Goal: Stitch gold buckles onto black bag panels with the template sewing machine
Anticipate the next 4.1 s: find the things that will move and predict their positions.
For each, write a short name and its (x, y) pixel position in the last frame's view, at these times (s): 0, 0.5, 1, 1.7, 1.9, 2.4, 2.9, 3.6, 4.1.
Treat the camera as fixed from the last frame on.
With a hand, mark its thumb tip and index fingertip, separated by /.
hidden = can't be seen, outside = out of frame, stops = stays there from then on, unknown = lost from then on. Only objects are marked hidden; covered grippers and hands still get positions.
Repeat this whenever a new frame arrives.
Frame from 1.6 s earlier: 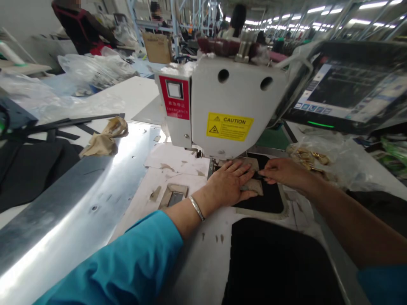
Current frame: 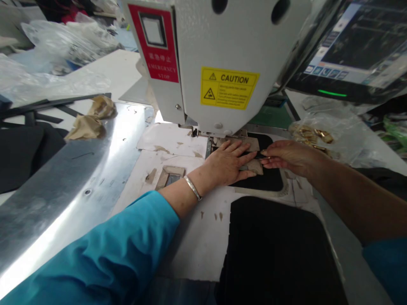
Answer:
left hand: (255, 175)/(256, 153) (255, 175)/(255, 152) (255, 175)/(256, 153) (256, 175)/(255, 154) (256, 175)/(256, 155) (257, 174)/(258, 158) (257, 174)/(257, 160) (255, 172)/(258, 162) (253, 172)/(252, 160)
right hand: (263, 154)/(267, 150) (263, 154)/(267, 152) (263, 155)/(265, 152) (262, 157)/(265, 156) (259, 156)/(264, 157) (257, 157)/(264, 157) (258, 156)/(262, 157) (258, 155)/(264, 152) (260, 154)/(264, 152)

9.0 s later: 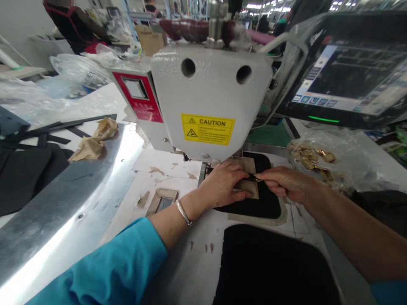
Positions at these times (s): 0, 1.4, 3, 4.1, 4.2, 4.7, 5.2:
black strap with gold buckle: (253, 178) (253, 178) (254, 178) (234, 178) stops
left hand: (249, 195)/(251, 179) (247, 193)/(250, 179) (258, 202)/(249, 180) (215, 218)/(220, 207) (215, 218)/(221, 207) (214, 216)/(220, 207) (213, 216)/(223, 204)
right hand: (253, 176)/(269, 179) (255, 176)/(261, 181) unknown

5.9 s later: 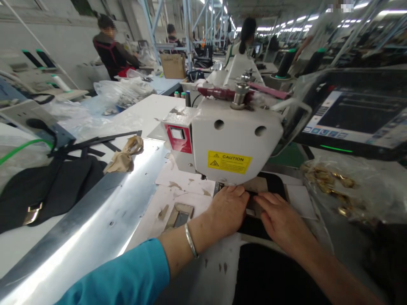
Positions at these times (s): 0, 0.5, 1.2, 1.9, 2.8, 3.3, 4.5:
black strap with gold buckle: (252, 195) (262, 200) (269, 199) (269, 200) (253, 200) (244, 200) (249, 199)
left hand: (243, 206)/(245, 203) (248, 204)/(251, 203) (264, 198)/(262, 198) (258, 193)/(256, 197) (237, 253)/(233, 255) (236, 252)/(235, 253) (239, 251)/(235, 252)
right hand: (268, 210)/(253, 202) (281, 211)/(264, 206) (277, 204)/(274, 204) (279, 204)/(274, 205) unknown

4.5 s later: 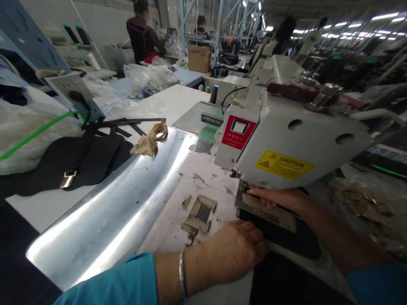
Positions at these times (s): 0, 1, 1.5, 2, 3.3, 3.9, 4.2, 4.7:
black strap with gold buckle: (273, 205) (265, 197) (319, 215) (325, 220) (260, 193) stops
left hand: (264, 254)/(258, 255) (258, 254)/(257, 253) (258, 250)/(259, 252) (255, 248)/(262, 251) (257, 260)/(262, 261) (216, 238)/(222, 241) (222, 143)/(225, 115) (239, 128)/(246, 107)
right hand: (248, 192)/(259, 201) (260, 206)/(253, 198) (299, 225)/(288, 212) (293, 221)/(286, 208) (305, 230)/(294, 215) (279, 216)/(267, 203) (266, 213)/(253, 197) (263, 210)/(250, 194)

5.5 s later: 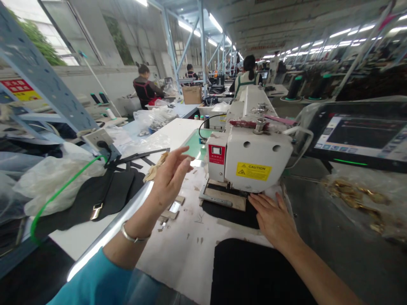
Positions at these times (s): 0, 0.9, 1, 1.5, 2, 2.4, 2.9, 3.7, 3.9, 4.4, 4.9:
left hand: (188, 161)/(189, 149) (189, 223)/(194, 217) (191, 223)/(197, 219) (203, 226)/(208, 222) (221, 244)/(225, 240) (221, 249)/(226, 241) (221, 247)/(226, 239) (233, 249)/(238, 243) (238, 245)/(242, 241) (257, 247)/(259, 231) (258, 240)/(259, 228)
right hand: (262, 211)/(248, 199) (272, 211)/(259, 202) (278, 212)/(265, 203) (305, 221)/(291, 209) (302, 222)/(289, 209) (304, 226)/(293, 212) (307, 227)/(297, 212) (305, 230)/(292, 213) (305, 230)/(292, 214) (304, 236)/(288, 216) (304, 237)/(290, 215)

